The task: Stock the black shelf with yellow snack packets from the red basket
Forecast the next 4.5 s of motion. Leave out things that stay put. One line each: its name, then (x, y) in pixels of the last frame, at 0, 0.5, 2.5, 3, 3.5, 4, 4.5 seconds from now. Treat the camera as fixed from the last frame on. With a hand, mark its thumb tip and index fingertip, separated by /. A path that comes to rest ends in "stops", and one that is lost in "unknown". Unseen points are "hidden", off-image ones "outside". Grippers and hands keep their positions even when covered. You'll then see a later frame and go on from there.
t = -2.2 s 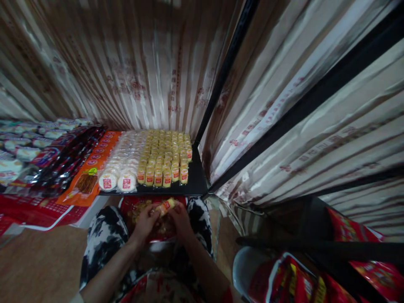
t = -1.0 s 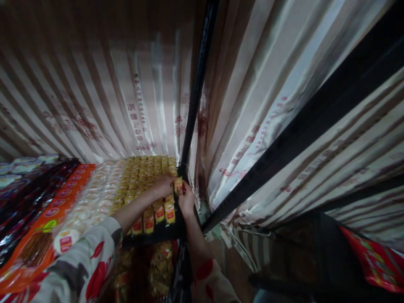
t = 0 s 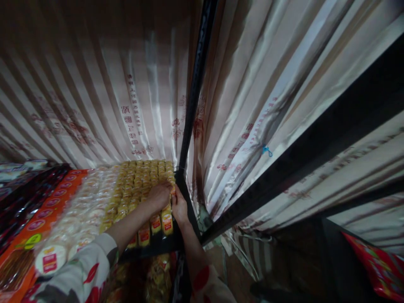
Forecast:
yellow snack packet with red label: hidden hidden hidden hidden (138, 280) (179, 215) (181, 200)

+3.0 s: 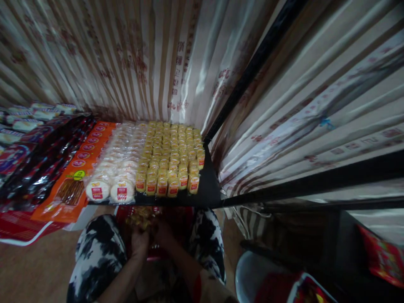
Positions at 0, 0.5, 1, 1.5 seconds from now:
yellow snack packet with red label: hidden (169, 221) (213, 181) (211, 168)
right hand: (153, 229)/(148, 224) (176, 232)/(172, 221) (214, 194)/(215, 182) (210, 176)/(210, 167)

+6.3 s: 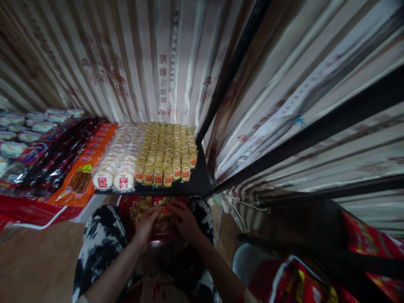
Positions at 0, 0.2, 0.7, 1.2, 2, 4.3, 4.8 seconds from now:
yellow snack packet with red label: (164, 211) (177, 204) (204, 181) (199, 166) (194, 167) stops
left hand: (162, 210)/(162, 207) (174, 209)/(171, 203) unknown
right hand: (176, 220)/(167, 205) (186, 209)/(190, 192) (206, 185)/(208, 174) (201, 167)/(203, 158) (196, 166)/(198, 160) (148, 232)/(148, 232) (163, 211)/(161, 215)

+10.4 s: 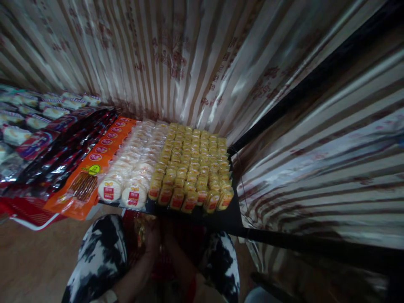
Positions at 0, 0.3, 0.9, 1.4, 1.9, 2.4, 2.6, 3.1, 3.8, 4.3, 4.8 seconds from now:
yellow snack packet with red label: hidden hidden (184, 237) (223, 225) (226, 206) (218, 202) (220, 200) stops

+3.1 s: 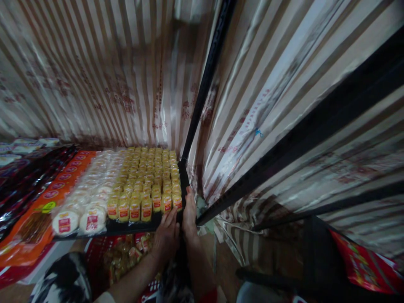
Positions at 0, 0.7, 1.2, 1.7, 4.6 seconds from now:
left hand: (176, 224)/(180, 211) (175, 224)/(180, 211) (177, 225)/(180, 213) (178, 223)/(180, 213) (127, 252)/(127, 252)
right hand: (190, 194)/(189, 187) (189, 180)/(180, 175) (187, 167)/(177, 164) (181, 152)/(168, 154) (139, 258)/(141, 257)

